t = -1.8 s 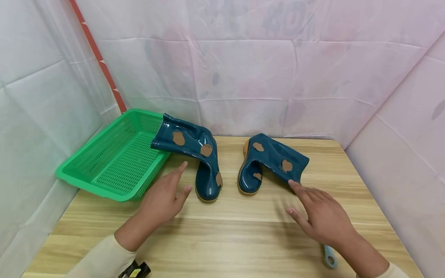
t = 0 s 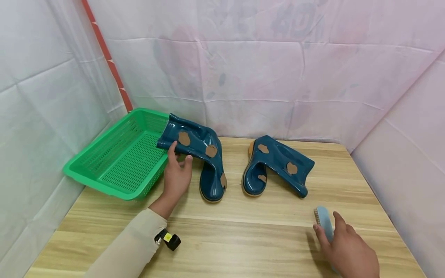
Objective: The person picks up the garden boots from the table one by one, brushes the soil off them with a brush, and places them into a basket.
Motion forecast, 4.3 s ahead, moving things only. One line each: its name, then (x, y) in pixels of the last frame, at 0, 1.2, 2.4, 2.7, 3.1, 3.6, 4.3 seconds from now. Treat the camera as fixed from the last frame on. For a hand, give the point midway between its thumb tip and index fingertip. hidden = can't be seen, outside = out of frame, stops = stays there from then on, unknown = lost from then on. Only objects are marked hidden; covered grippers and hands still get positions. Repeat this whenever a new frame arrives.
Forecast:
dark teal rubber boot: (203, 151) (202, 151) (202, 151) (202, 152) (204, 153) (213, 161) hidden
light blue scrub brush: (326, 229) (327, 228) (324, 225) (322, 225) (323, 223) (323, 220) hidden
brown mud clump: (223, 181) (223, 181) (223, 181) (219, 185) (211, 194) (193, 204) hidden
left hand: (185, 148) (189, 145) (187, 146) (187, 142) (198, 142) (205, 150) unknown

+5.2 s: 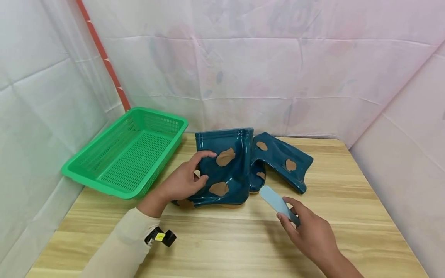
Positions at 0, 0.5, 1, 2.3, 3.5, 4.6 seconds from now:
light blue scrub brush: (280, 205) (248, 208) (221, 209) (206, 214) (205, 221) (204, 214)
right hand: (286, 209) (255, 213) (227, 212) (212, 217) (211, 222) (210, 217)

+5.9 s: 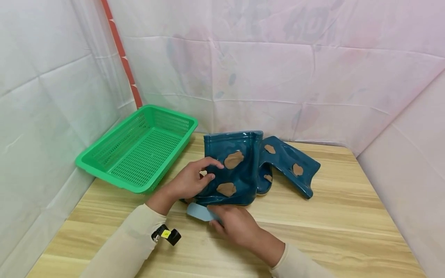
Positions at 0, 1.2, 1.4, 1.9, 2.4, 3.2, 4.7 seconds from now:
light blue scrub brush: (207, 215) (208, 206) (204, 212) (202, 212) (204, 210) (199, 213) (205, 225)

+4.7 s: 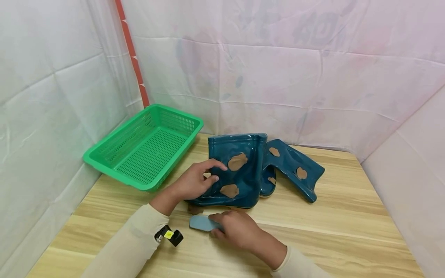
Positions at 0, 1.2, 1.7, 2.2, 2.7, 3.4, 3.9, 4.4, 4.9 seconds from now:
light blue scrub brush: (209, 225) (207, 214) (207, 215) (205, 216) (206, 220) (205, 221) (204, 216) (199, 210) (201, 212)
left hand: (226, 175) (227, 172) (228, 172) (227, 170) (226, 168) (225, 164) (226, 163) (229, 168) (229, 168)
right hand: (213, 225) (211, 220) (211, 221) (211, 221) (211, 223) (211, 225) (210, 219) (205, 212) (207, 214)

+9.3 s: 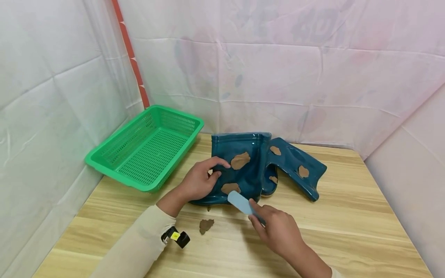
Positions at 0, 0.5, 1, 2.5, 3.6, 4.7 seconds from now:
light blue scrub brush: (246, 207) (246, 207) (246, 209) (244, 209) (244, 204) (235, 200)
right hand: (255, 210) (255, 210) (255, 212) (251, 213) (253, 208) (245, 205)

